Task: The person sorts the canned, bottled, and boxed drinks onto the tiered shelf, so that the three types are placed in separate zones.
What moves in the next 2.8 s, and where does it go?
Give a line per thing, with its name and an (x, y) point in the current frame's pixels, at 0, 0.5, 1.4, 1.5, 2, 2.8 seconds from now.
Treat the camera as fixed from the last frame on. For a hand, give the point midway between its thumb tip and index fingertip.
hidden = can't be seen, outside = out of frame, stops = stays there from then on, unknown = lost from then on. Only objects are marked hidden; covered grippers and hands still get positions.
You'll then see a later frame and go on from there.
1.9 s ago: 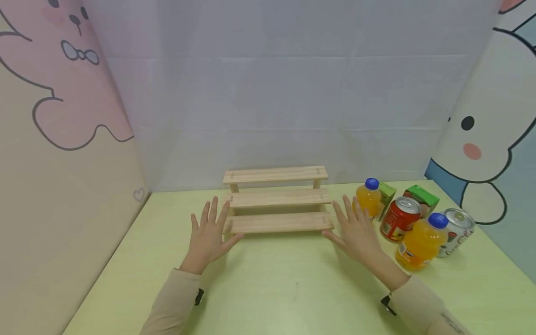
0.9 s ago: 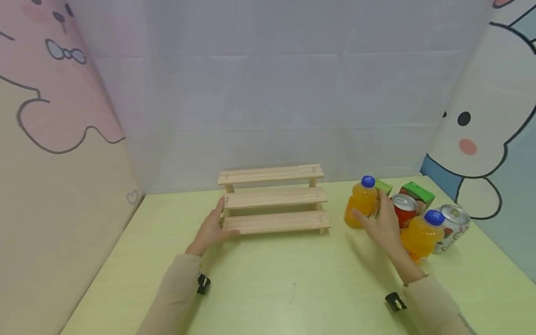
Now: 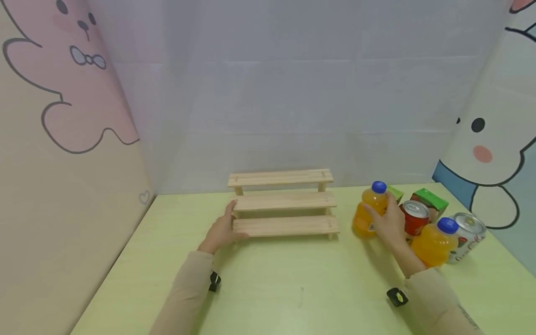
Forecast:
orange drink bottle with blue cap: (371, 209) (362, 200) (340, 181) (336, 179) (315, 170) (285, 157)
right hand: (375, 195) (362, 186) (340, 166) (336, 165) (314, 155) (283, 142)

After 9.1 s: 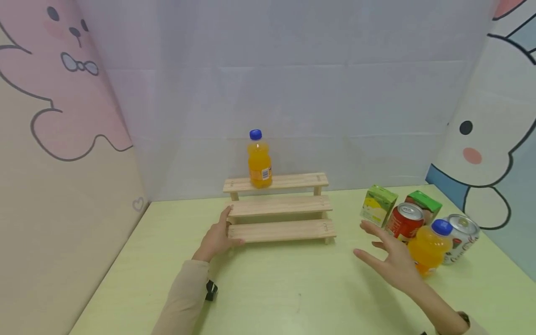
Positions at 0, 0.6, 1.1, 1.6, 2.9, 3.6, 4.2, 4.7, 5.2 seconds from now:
orange drink bottle with blue cap: (430, 247) (430, 247) (430, 247) (426, 249) (417, 244) (397, 233) (377, 220) (367, 207) (356, 198)
right hand: (356, 235) (407, 231) (437, 226) (427, 235) (414, 230) (393, 220) (374, 206) (365, 193) (351, 184)

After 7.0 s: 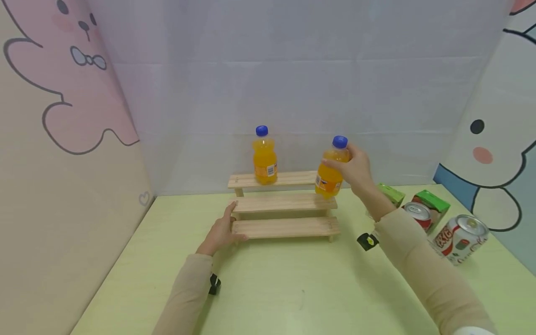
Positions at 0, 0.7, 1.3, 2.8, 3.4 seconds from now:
orange drink bottle with blue cap: (332, 168) (320, 160) (307, 157) (297, 156) (296, 156)
right hand: (328, 154) (315, 144) (304, 140) (296, 140) unknown

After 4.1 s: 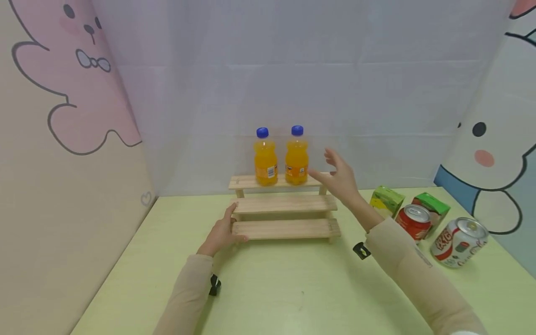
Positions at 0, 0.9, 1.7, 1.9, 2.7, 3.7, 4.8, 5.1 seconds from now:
right hand: (316, 159) (334, 181) (353, 200) (360, 205) (381, 225) (418, 225) (411, 218) (413, 216)

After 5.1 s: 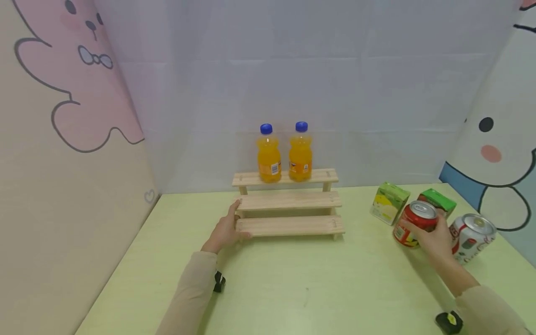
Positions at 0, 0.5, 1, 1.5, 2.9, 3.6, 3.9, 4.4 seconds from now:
red drink can: (415, 223) (417, 224) (420, 225) (419, 225) (404, 222) (384, 218) (376, 219) (364, 218)

